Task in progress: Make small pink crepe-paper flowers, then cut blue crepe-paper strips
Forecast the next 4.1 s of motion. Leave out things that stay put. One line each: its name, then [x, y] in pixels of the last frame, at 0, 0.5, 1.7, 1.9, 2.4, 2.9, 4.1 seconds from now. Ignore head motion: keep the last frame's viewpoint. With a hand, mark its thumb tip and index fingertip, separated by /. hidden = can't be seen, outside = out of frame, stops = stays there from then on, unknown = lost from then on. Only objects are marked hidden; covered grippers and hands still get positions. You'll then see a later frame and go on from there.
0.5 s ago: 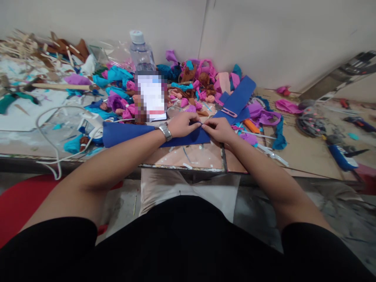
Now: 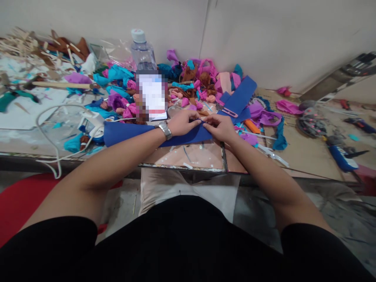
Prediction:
left hand: [202, 121]/[200, 123] [199, 125]/[200, 126] [199, 132]/[200, 128] stops
right hand: [203, 125]/[202, 123] [203, 129]/[202, 127] [205, 128]/[203, 127] [204, 128]/[203, 127] [205, 129]/[202, 128] [206, 129]/[201, 129] [209, 132]/[200, 130]

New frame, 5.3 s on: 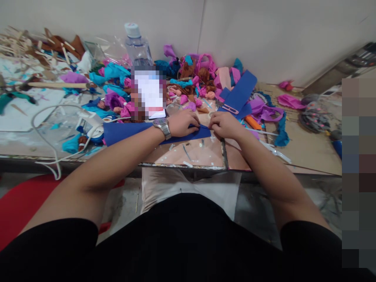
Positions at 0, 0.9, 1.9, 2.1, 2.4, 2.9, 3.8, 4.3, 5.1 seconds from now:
left hand: [198, 129]/[200, 129] [195, 122]/[196, 123] [199, 123]/[201, 120] [199, 120]/[199, 121] [200, 121]/[197, 123] [201, 122]/[199, 124] [201, 119]/[201, 120] stops
right hand: [213, 126]/[208, 130] [204, 128]/[201, 129] [201, 123]/[201, 123] [202, 124]/[203, 122] [203, 121]/[203, 122] stops

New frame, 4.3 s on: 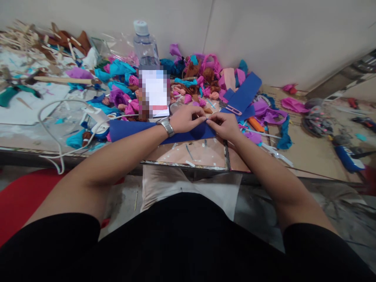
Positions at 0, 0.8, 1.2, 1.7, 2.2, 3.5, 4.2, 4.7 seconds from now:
left hand: [206, 118]/[204, 120] [205, 121]/[204, 120] [204, 122]/[203, 122] [204, 120]/[203, 123] [203, 119]/[203, 122] [200, 121]/[204, 121] [204, 117]/[203, 114] [204, 116]/[205, 112]

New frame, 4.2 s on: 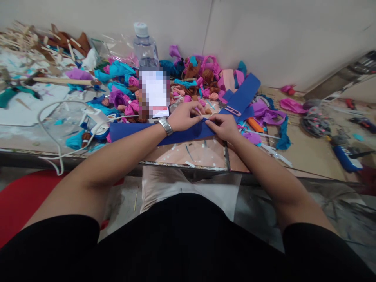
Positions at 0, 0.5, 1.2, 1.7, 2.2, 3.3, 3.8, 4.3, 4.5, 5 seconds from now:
right hand: [206, 121]/[206, 125] [207, 121]/[206, 123] [206, 121]/[206, 123] [205, 122]/[205, 123] [206, 121]/[205, 124] [206, 120]/[206, 120] stops

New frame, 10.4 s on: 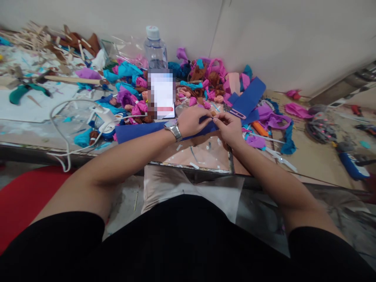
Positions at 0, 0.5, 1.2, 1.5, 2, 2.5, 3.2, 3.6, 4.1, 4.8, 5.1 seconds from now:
left hand: [211, 119]/[212, 118] [209, 121]/[211, 119] [209, 119]/[209, 119] [208, 117]/[207, 122] [210, 117]/[204, 124] [208, 120]/[207, 124] [204, 119]/[208, 122] [200, 116]/[206, 121] [212, 118]/[202, 125] [211, 120]/[206, 124] [211, 118]/[206, 123]

